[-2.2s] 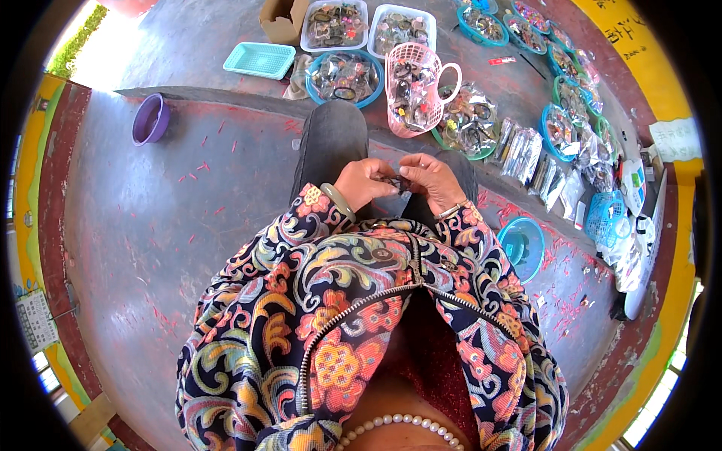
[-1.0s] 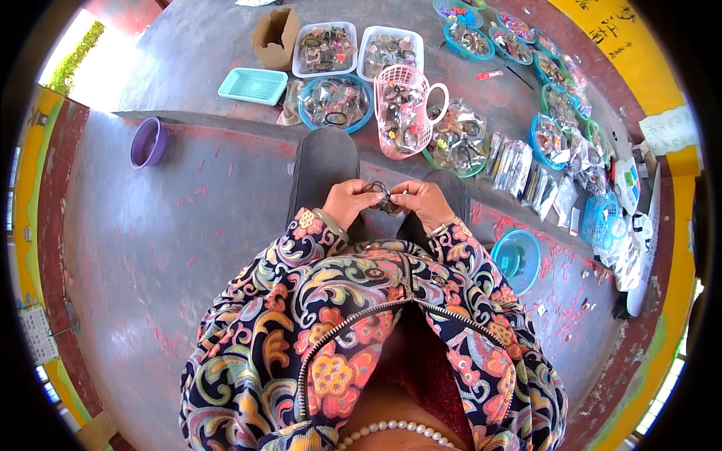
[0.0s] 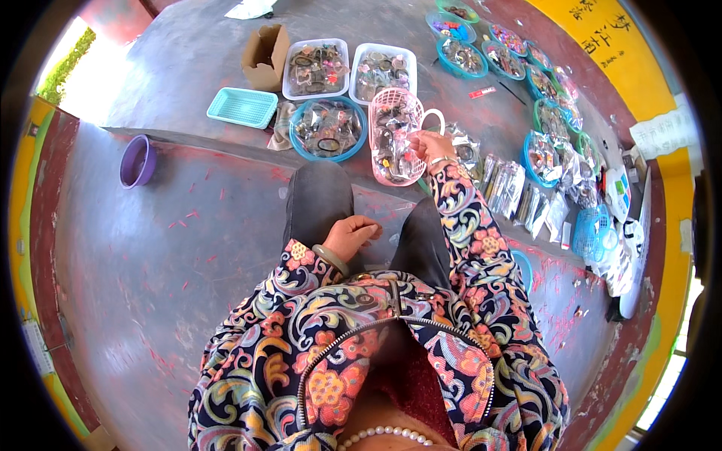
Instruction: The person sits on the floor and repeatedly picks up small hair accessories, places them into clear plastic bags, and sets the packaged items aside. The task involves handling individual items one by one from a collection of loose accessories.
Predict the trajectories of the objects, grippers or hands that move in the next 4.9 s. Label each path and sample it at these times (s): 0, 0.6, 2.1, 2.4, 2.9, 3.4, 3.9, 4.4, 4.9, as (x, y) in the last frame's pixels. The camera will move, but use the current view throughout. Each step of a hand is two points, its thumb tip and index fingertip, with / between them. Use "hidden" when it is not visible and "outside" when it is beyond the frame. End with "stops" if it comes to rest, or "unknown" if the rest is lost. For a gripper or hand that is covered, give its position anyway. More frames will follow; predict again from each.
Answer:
clear bag with black hair tie with pale ornament: hidden hidden (398, 247) (382, 212) (383, 214) (381, 225) (380, 231) (379, 221) (382, 219)
left hand: (374, 228)/(379, 229) (379, 233)/(384, 234) (386, 232)/(391, 231) (370, 212)/(371, 209) (377, 224)/(380, 216) (371, 211)/(377, 214) (372, 211)/(376, 213) (373, 214)/(372, 213) (376, 219)/(375, 214)
right hand: (422, 133)/(417, 135) (471, 189)/(469, 190) (419, 232)/(416, 230) (404, 203)/(399, 207) (400, 207)/(399, 209) (393, 213)/(392, 212) (388, 212)/(387, 213) (383, 218)/(384, 213) (386, 219)/(386, 216)

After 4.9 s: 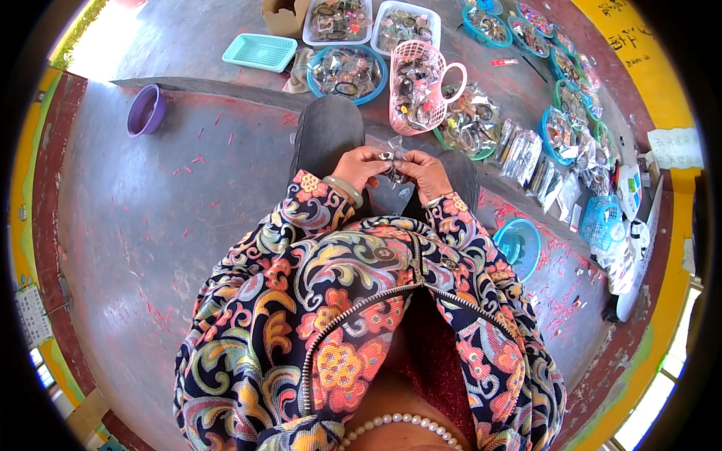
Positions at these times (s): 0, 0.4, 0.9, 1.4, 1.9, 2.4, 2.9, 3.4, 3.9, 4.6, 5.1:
clear bag with black hair tie with pale ornament: (394, 163) (395, 163) (395, 162) (394, 163) (394, 161) (392, 162) (392, 167) (394, 172) (422, 134) hidden hidden
left hand: (387, 163)/(387, 158) (387, 164)/(388, 157) (384, 161)/(386, 158) (381, 156)/(389, 147) (382, 156)/(384, 152) (378, 152)/(381, 150) (385, 160)/(388, 157) (387, 160)/(389, 159) (386, 157)/(390, 157) (392, 167)/(397, 167) (392, 169)/(397, 170)
right hand: (398, 164)/(399, 161) (399, 164)/(400, 161) (403, 159)/(401, 159) (405, 160)/(403, 159) (404, 161)/(405, 158) (405, 158)/(404, 157) (408, 154)/(402, 154) (405, 156)/(403, 157) (431, 135)/(430, 136) (493, 128)/(490, 128) (470, 151)/(471, 147)

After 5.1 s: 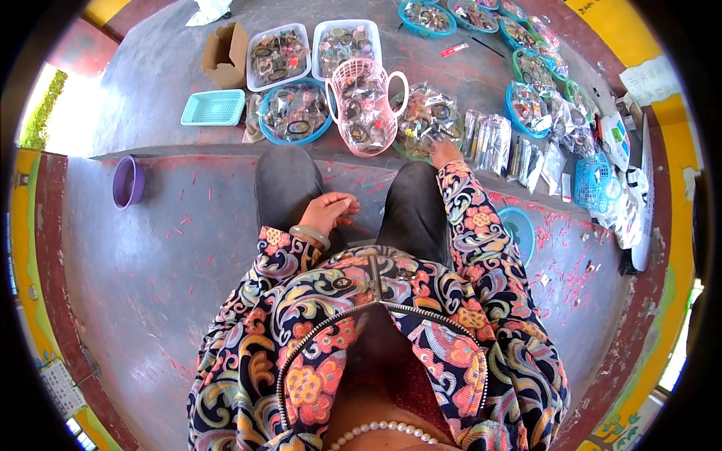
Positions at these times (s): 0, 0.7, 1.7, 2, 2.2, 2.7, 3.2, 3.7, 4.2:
clear bag with brown hair tie: hidden hidden (347, 188) (352, 201) (353, 209) (351, 205) (351, 208) (354, 203) (356, 213)
left hand: (347, 200)/(353, 199) (349, 201)/(355, 200) (337, 187)/(344, 183) (344, 195)/(350, 187) (348, 198)/(352, 194) (338, 189)/(347, 191) (335, 188)/(344, 190) (348, 201)/(352, 203) (353, 208)/(354, 211)
right hand: (434, 153)/(434, 148) (440, 150)/(439, 149) (353, 220)/(351, 214) (362, 186)/(365, 183) (361, 188)/(360, 187) (359, 186)/(359, 187) (357, 189)/(356, 190) (365, 180)/(365, 182) (358, 185)/(357, 185)

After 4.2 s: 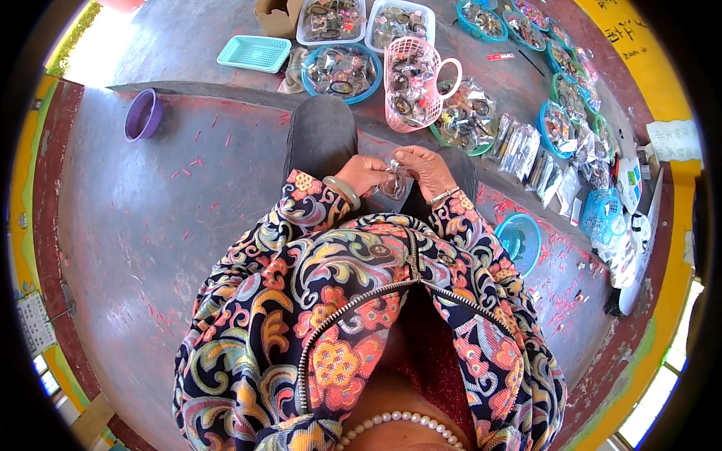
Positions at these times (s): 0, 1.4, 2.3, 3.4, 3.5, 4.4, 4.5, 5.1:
clear bag with brown hair tie: (394, 180) (417, 75) hidden hidden hidden hidden hidden hidden
clear bag with black hair tie with yellow charm: hidden hidden hidden hidden hidden (412, 181) (407, 185) (392, 149)
right hand: (403, 154)/(401, 154) (426, 66)/(427, 67) (454, 145)/(459, 146) (448, 126)/(451, 132) (453, 125)/(455, 131) (433, 186)/(435, 187) (426, 184)/(428, 185) (405, 145)/(401, 146)

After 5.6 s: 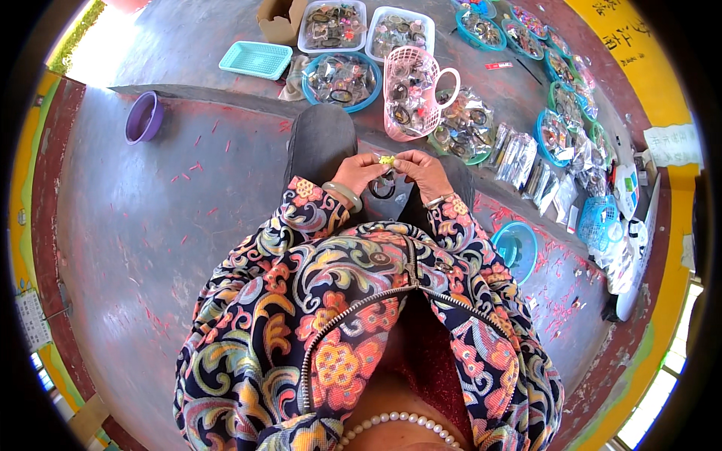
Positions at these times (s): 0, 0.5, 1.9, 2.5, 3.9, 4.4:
clear bag with black hair tie with yellow charm: (385, 177) (388, 181) (382, 180) (380, 170) (415, 98) (398, 93)
right hand: (398, 163)/(396, 161) (398, 165)/(397, 163) (391, 157)/(393, 164) (384, 173)/(386, 173) (424, 105)/(424, 105) (472, 116)/(466, 115)

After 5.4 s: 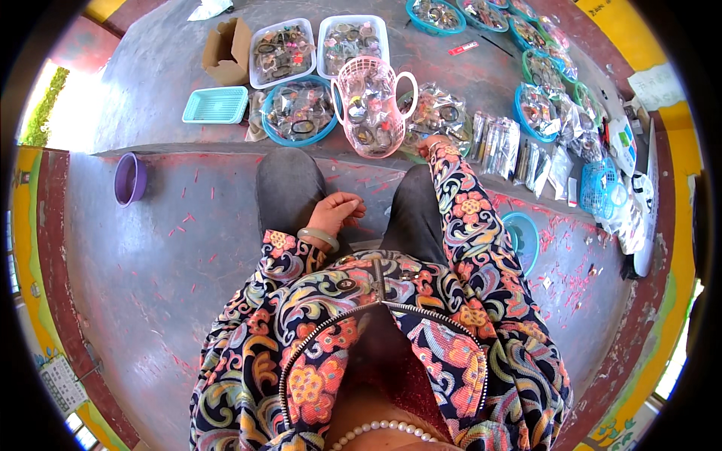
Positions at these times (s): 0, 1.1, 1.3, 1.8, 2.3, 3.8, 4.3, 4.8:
clear bag with hair tie with green charm: hidden (359, 196) (363, 205) (364, 213) (364, 204) (372, 106) hidden hidden
left hand: (354, 201)/(359, 200) (352, 194)/(354, 192) (359, 203)/(363, 204) (365, 214)/(367, 212) (355, 197)/(358, 197) (344, 188)/(353, 189) (348, 191)/(356, 194) (350, 193)/(358, 196)
right hand: (417, 145)/(421, 151) (371, 201)/(370, 195) (368, 201)/(366, 193) (364, 199)/(364, 197) (370, 185)/(367, 188) (389, 115)/(385, 111) (387, 114)/(373, 113) (384, 139)/(384, 137)

